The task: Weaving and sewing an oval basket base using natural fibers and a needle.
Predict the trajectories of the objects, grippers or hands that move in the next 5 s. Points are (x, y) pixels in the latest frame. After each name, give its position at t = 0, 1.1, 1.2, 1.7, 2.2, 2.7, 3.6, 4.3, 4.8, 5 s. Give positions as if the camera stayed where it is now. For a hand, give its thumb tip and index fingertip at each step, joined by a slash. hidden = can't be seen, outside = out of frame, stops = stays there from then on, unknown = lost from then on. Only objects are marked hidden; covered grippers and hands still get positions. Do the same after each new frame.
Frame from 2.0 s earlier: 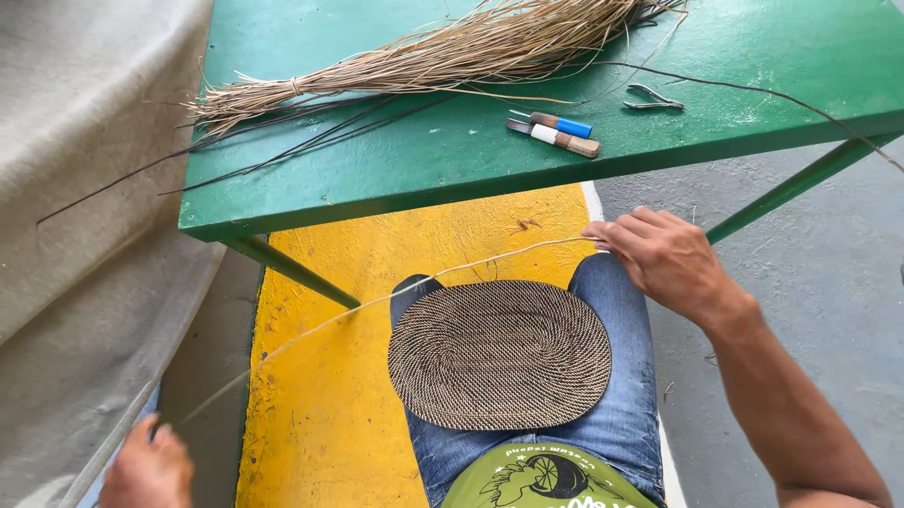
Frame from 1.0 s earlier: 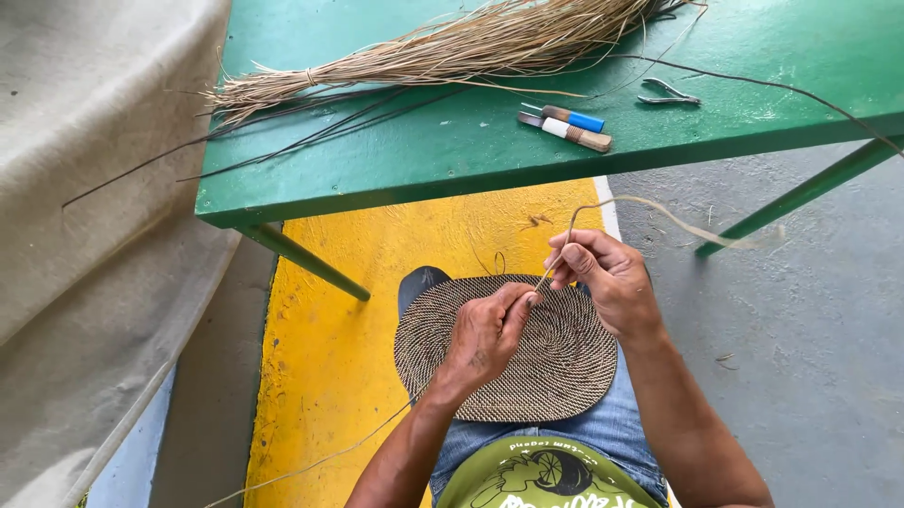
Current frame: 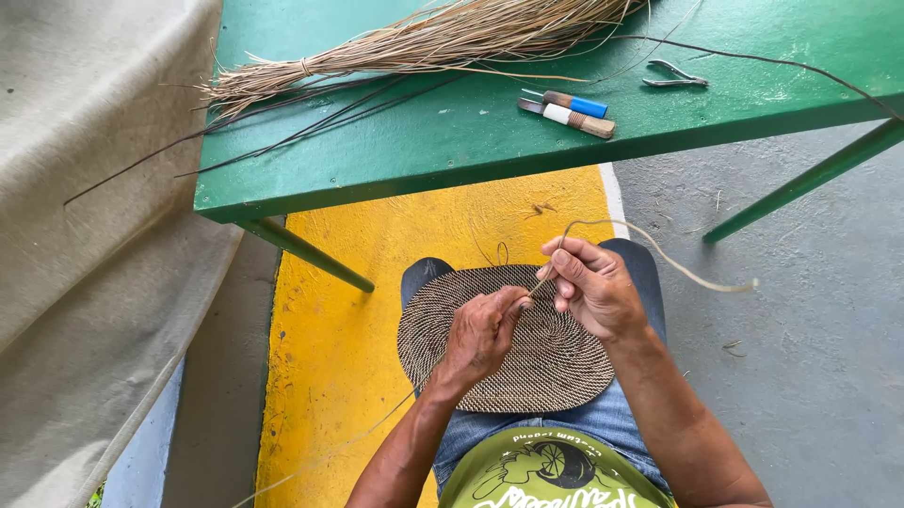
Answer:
knife with white-banded wooden handle: (569, 117) (569, 117) (569, 117) (569, 117) (569, 117) (569, 117) (569, 117) (564, 110) (584, 106) (611, 100)
long tan fiber strand: (534, 291) (518, 271) (519, 271) (523, 271) (530, 274) (541, 270) (530, 266) (485, 251) (471, 238) (468, 226)
left hand: (529, 304)/(529, 299) (523, 280)/(525, 281) (522, 279)/(523, 284) (520, 283)/(525, 289) (528, 287)/(532, 291) (538, 285)/(536, 281) (531, 276)/(529, 275) (483, 265)/(482, 258) (474, 251)/(469, 241) (471, 237)/(466, 231)
right hand: (567, 256)/(551, 248) (537, 265)/(526, 252) (537, 263)/(525, 251) (567, 232)/(549, 220) (569, 226)/(554, 218) (586, 227)/(575, 230) (553, 244)/(542, 227) (579, 123)/(580, 112) (593, 120)/(593, 101) (620, 112)/(619, 97)

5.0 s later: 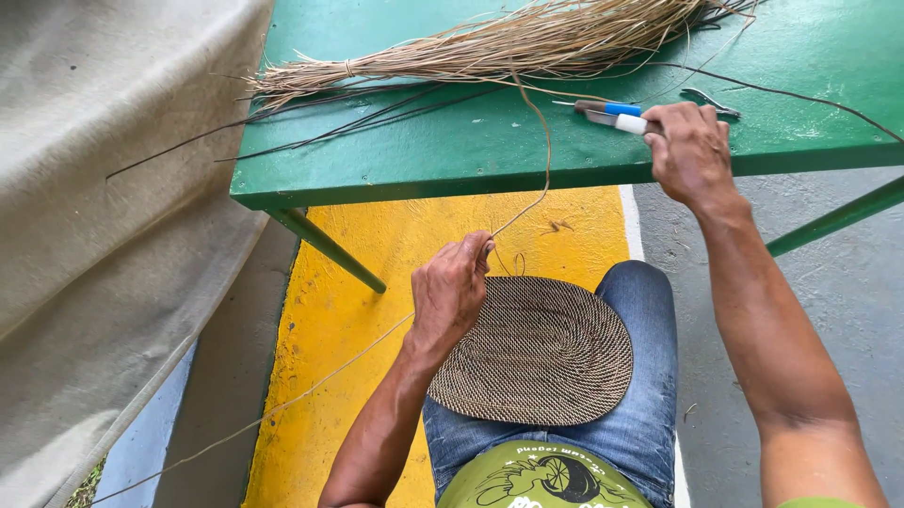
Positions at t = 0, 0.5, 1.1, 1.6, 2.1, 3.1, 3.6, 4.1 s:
knife with white-banded wooden handle: (640, 127) (638, 234) (556, 257) (570, 259) (588, 280) (556, 283) (644, 262) (540, 297)
long tan fiber strand: (490, 238) (507, 233) (523, 272) (530, 283) (508, 280) (531, 299) (508, 306) (525, 304)
left hand: (492, 249)/(487, 242) (505, 241)/(512, 247) (521, 277)/(523, 280) (523, 292)/(531, 296) (499, 288)/(511, 298) (522, 309)/(532, 323) (500, 309)/(509, 323) (520, 309)/(528, 326)
right hand: (648, 139)/(648, 124) (641, 227)/(629, 223) (558, 255)/(555, 239) (584, 252)/(584, 235) (595, 280)/(579, 262) (563, 284)/(565, 266) (649, 246)/(656, 210) (547, 304)/(542, 284)

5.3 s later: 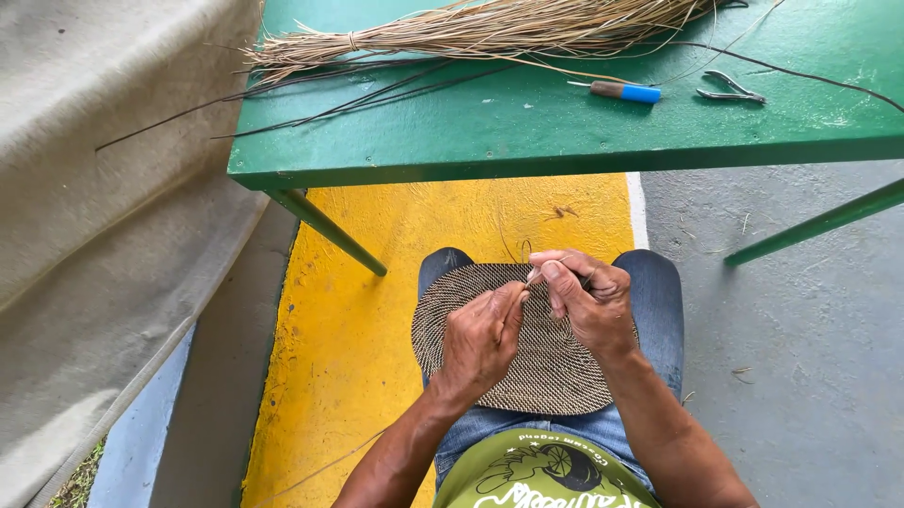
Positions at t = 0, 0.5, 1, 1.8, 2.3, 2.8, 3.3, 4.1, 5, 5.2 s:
knife with white-banded wooden handle: (581, 282) (581, 287) (547, 275) (704, 233) (557, 282) (607, 162) (559, 102) (572, 112) stops
long tan fiber strand: (527, 284) (513, 266) (526, 284) (500, 296) (524, 292) (489, 283) (403, 345) (416, 361) stops
left hand: (526, 298)/(524, 287) (515, 281)/(509, 273) (521, 286)/(530, 300) (496, 299)/(505, 314) (516, 299)/(524, 314) (480, 294)/(492, 295) (492, 284)/(496, 289) (523, 296)/(526, 299) (526, 299)/(527, 300) (530, 295)/(530, 301)
right hand: (552, 271)/(539, 261) (585, 260)/(562, 268) (551, 279)/(546, 262) (701, 204)/(690, 207) (557, 287)/(555, 270) (606, 156)/(602, 150) (526, 99)/(527, 85) (543, 270)/(532, 280) (556, 275)/(541, 272) (549, 285)/(537, 279)

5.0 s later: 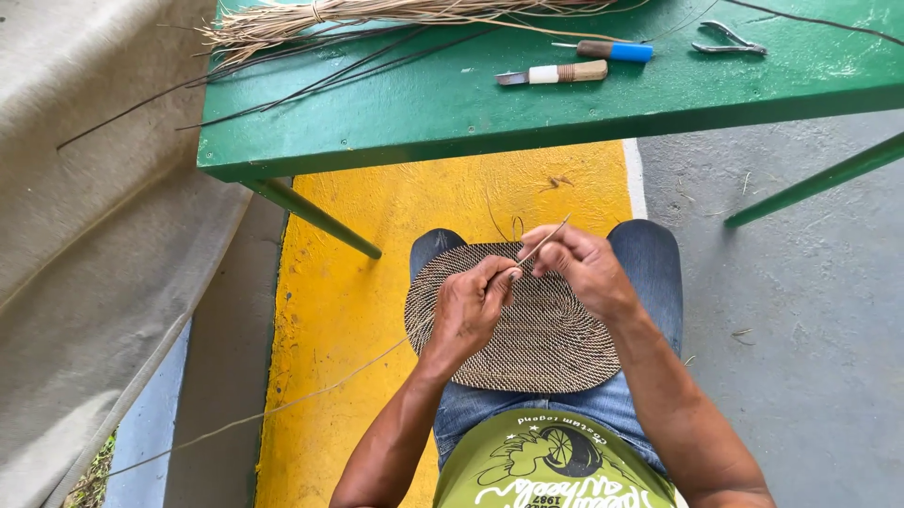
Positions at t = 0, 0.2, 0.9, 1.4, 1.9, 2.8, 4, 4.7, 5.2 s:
oval woven basket base: (517, 317) (517, 317) (517, 317) (517, 317) (516, 309) (528, 262) (530, 265) (528, 263) (535, 270)
long tan fiber strand: (405, 339) (409, 343) (409, 345) (518, 254) (326, 319) (304, 311) (306, 295) (302, 300) (307, 313)
left hand: (517, 272)/(518, 273) (520, 267)/(521, 274) (522, 269)/(524, 276) (512, 260)/(515, 260) (452, 244)/(454, 240) (517, 244)/(517, 233) (518, 259)/(520, 249) (525, 251)/(528, 243) (528, 273)/(532, 256)
right hand: (546, 245)/(531, 244) (539, 256)/(527, 250) (567, 233)/(552, 223) (547, 237)/(534, 228) (527, 244)/(528, 239) (575, 257)/(571, 240) (570, 263)/(565, 247) (569, 256)/(565, 242) (552, 274)/(555, 261)

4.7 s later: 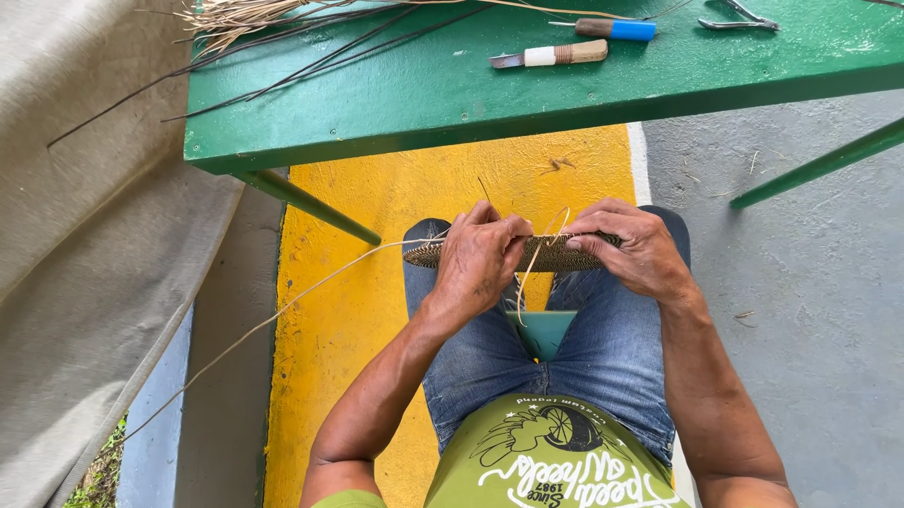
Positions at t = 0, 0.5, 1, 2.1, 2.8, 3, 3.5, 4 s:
oval woven basket base: (528, 254) (535, 260) (536, 259) (534, 252) (537, 242) (536, 243) (537, 231) (535, 239)
long tan fiber strand: (297, 299) (302, 313) (308, 332) (308, 332) (308, 325) (306, 321) (309, 314) (310, 331)
short thin sewing fiber: (525, 277) (540, 274) (561, 260) (560, 241) (558, 210) (540, 243) (548, 207) (597, 259)
left hand: (524, 243)/(527, 234) (528, 266)/(531, 248) (533, 270)/(533, 250) (532, 248)/(533, 234) (537, 236)/(543, 221) (536, 230)/(547, 212) (544, 203)/(557, 179) (542, 199)/(550, 186)
right hand: (570, 246)/(565, 232) (553, 266)/(556, 253) (550, 258)/(561, 253) (568, 246)/(574, 235) (555, 212)/(564, 206) (547, 188)/(552, 185) (542, 229)/(540, 217) (619, 256)/(618, 255)

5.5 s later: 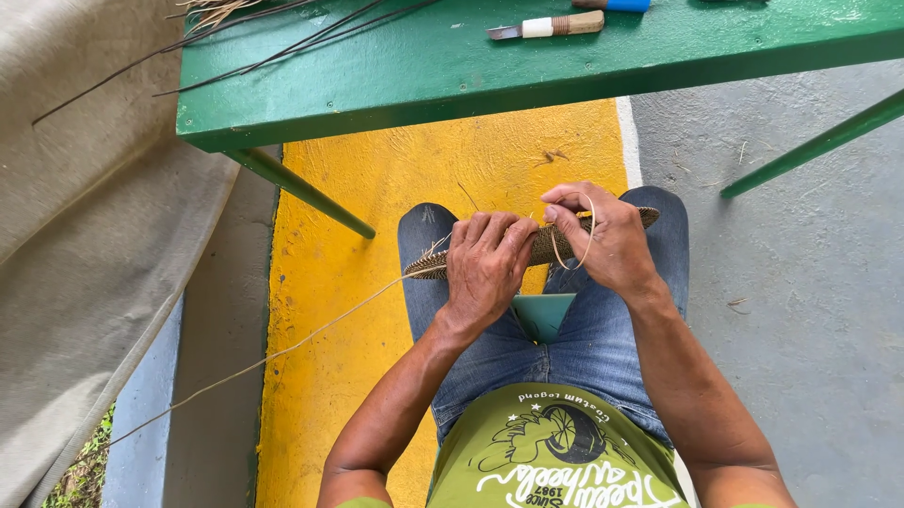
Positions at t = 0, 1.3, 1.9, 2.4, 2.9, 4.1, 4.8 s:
long tan fiber strand: (308, 339) (304, 316) (305, 315) (304, 312) (302, 320) (302, 340) (301, 325)
short thin sewing fiber: (586, 240) (578, 189) (536, 153) (543, 174) (571, 218) (590, 242) (578, 221)
left hand: (535, 238)/(532, 225) (527, 216)/(530, 204) (521, 214)/(543, 188) (527, 207)/(542, 185) (528, 211)/(544, 188) (523, 243)/(523, 227) (527, 233)/(526, 218)
right hand: (551, 213)/(552, 196) (560, 219)/(568, 207) (534, 183)/(537, 179) (538, 205)/(544, 196) (626, 225)/(634, 223) (548, 210)/(550, 200) (551, 206)/(547, 202)

